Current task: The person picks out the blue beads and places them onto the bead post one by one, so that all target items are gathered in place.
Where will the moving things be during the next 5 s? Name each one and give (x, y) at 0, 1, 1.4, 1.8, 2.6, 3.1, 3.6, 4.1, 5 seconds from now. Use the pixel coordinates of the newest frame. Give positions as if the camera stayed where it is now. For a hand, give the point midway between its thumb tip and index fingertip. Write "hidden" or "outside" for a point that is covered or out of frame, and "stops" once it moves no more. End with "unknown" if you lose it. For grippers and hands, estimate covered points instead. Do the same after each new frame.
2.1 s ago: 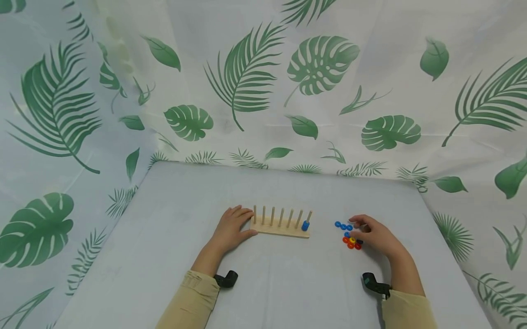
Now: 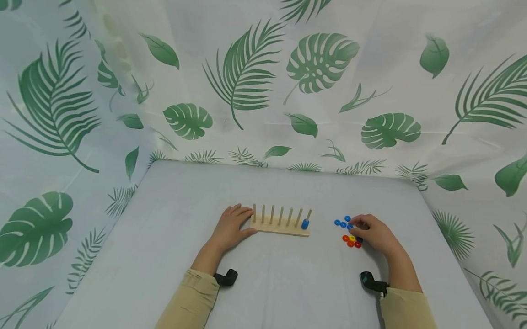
blue bead: (350, 227) (351, 216) (339, 213) (325, 209) (312, 209) (309, 212) (306, 220) stops
right hand: (357, 227) (357, 218) (345, 214) (332, 209) (319, 209) (317, 213) (315, 218) stops

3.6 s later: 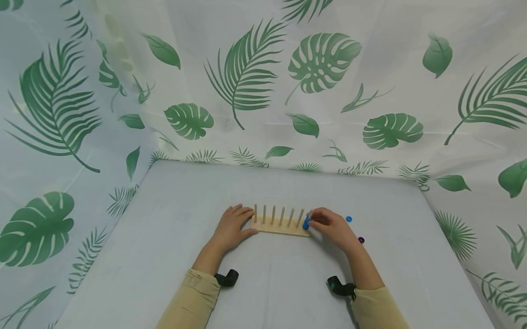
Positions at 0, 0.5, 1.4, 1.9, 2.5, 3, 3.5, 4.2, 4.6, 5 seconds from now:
right hand: (316, 219) (316, 221) (315, 222) (322, 218) (347, 209) (357, 211) (356, 216) (356, 218) (355, 217) (355, 213)

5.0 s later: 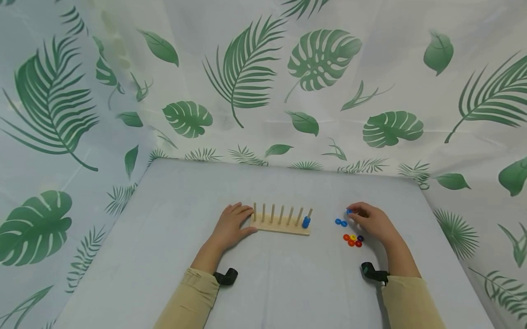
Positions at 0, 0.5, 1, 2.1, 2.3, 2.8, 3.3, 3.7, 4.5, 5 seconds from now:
blue bead: (349, 212) (343, 207) (328, 208) (311, 209) (310, 211) (308, 214) stops
right hand: (355, 212) (348, 208) (335, 208) (318, 210) (317, 212) (315, 215) (315, 217) (319, 215) (348, 213) (354, 220)

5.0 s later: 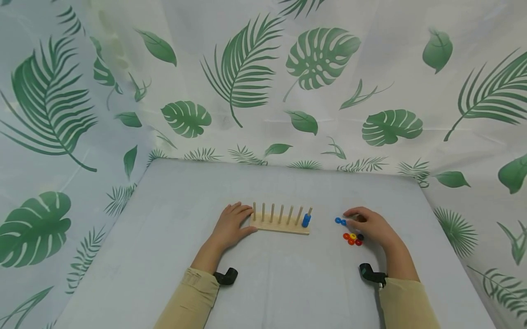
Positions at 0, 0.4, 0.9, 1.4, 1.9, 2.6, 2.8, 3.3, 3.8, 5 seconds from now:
blue bead: (343, 222) (343, 221) (344, 220) (344, 218) (340, 209) (318, 206) (314, 206) (310, 209) (307, 214) (308, 214)
right hand: (353, 218) (351, 221) (351, 221) (352, 219) (347, 211) (325, 208) (321, 208) (317, 211) (316, 214) (343, 211)

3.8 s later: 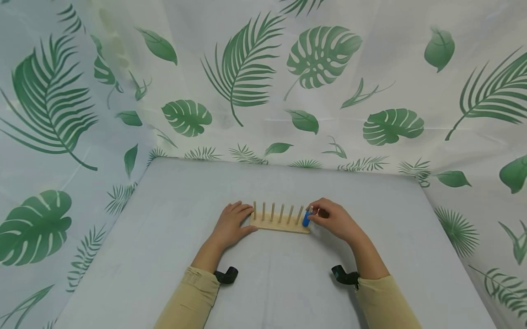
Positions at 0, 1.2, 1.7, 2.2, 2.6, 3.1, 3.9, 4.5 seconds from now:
blue bead: (338, 219) (338, 219) (338, 219) (337, 217) (337, 216) (333, 207) (316, 205) (311, 207)
right hand: (316, 214) (344, 210) (347, 217) (345, 218) (345, 217) (339, 208) (323, 207) (319, 209)

